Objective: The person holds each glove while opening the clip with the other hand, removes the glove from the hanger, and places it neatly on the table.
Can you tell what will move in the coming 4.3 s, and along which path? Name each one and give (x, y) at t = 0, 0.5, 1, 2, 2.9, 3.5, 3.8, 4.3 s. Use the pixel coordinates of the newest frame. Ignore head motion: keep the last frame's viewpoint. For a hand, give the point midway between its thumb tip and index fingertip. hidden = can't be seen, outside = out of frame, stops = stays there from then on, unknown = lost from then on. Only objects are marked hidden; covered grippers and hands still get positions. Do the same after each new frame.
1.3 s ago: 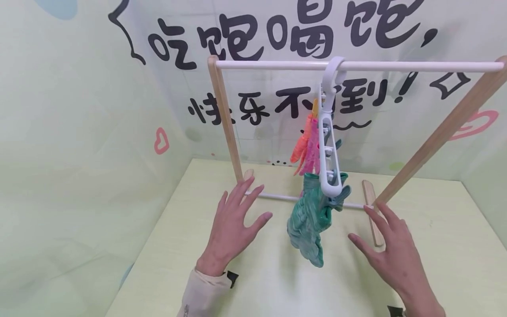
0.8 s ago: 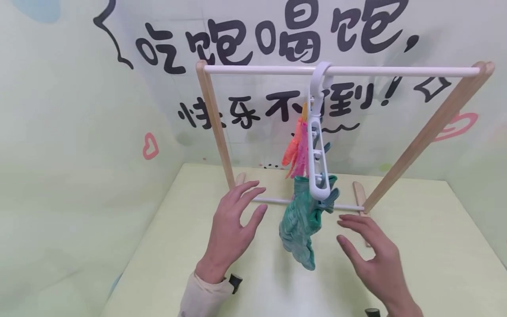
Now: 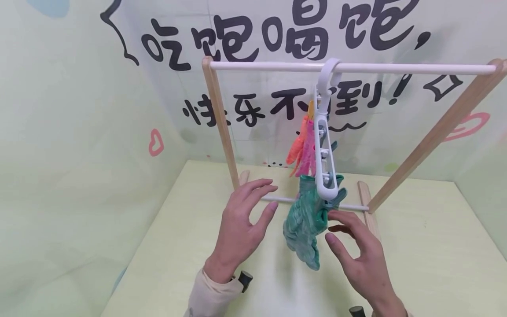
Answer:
green knit glove: (307, 229) (307, 229) (306, 228) (312, 217) (318, 213) (320, 210) (336, 199) (333, 201)
left hand: (270, 196) (276, 196) (288, 194) (321, 196) (332, 192) (330, 190) (328, 188) (322, 188)
right hand: (320, 226) (314, 224) (303, 229) (304, 224) (300, 237) (303, 233) stops

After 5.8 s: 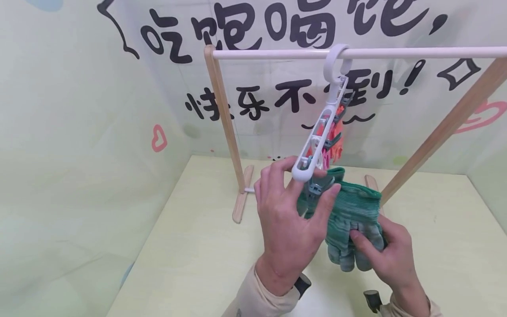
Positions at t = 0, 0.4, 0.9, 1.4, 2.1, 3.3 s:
green knit glove: (353, 225) (357, 226) (362, 223) (371, 220) stops
left hand: (324, 178) (321, 178) (308, 177) (261, 163) (228, 158) (236, 170)
right hand: (345, 223) (349, 223) (354, 221) (362, 220) (363, 219) (364, 216)

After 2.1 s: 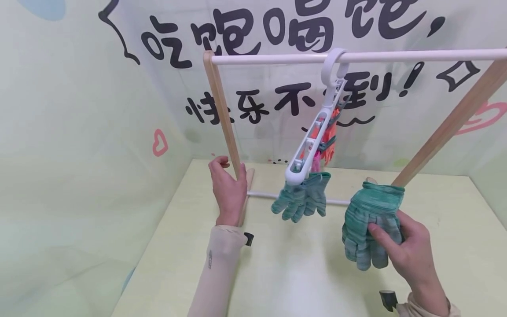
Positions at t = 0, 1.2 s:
left hand: (228, 162) (236, 173)

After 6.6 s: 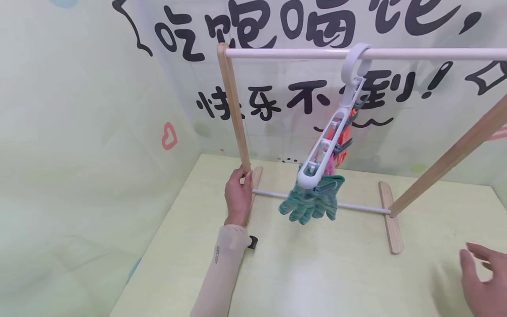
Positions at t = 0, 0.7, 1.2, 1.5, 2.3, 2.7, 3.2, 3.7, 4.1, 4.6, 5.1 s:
green knit glove: (312, 199) (312, 199) (312, 199) (312, 199) (312, 202) (313, 208) (318, 211) (319, 211) stops
left hand: (245, 171) (245, 171) (245, 171) (244, 171) (244, 171) (245, 171) (245, 171) (238, 162) (246, 159) (280, 167) (297, 162)
right hand: (453, 242) (364, 225) (336, 218) (326, 207) (310, 198) (308, 202) (311, 207) unknown

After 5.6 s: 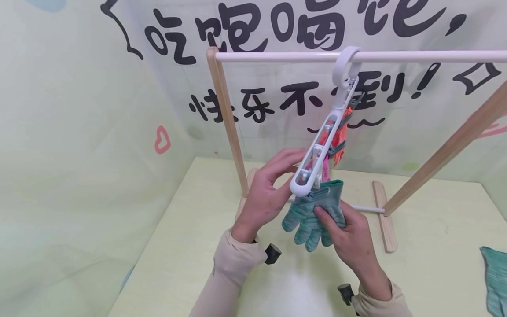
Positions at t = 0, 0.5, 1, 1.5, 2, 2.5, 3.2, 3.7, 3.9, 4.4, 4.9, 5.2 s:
green knit glove: (314, 214) (314, 215) (314, 214) (313, 216) (318, 217) (357, 222) (425, 239) (434, 250) (431, 252) (425, 258) stops
left hand: (303, 164) (310, 167) (306, 164) (306, 162) (306, 163) (305, 163) (300, 162) (300, 164) (299, 163) (299, 162) (291, 162) (270, 156)
right hand: (308, 209) (308, 208) (307, 208) (307, 210) (312, 212) (352, 221) (420, 239) (433, 244) (431, 244) (432, 248) (433, 253) (432, 253)

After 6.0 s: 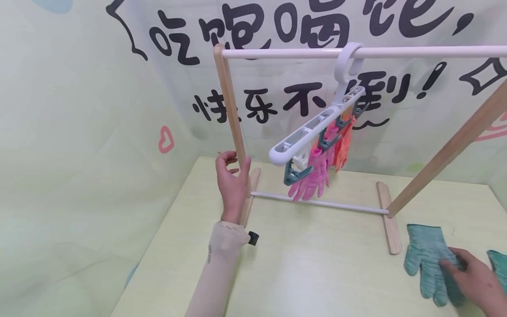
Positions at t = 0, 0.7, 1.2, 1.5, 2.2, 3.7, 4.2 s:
left hand: (235, 155) (242, 163) stops
right hand: (438, 256) (439, 257) (445, 261) (444, 261) (439, 246) (323, 192) (313, 176)

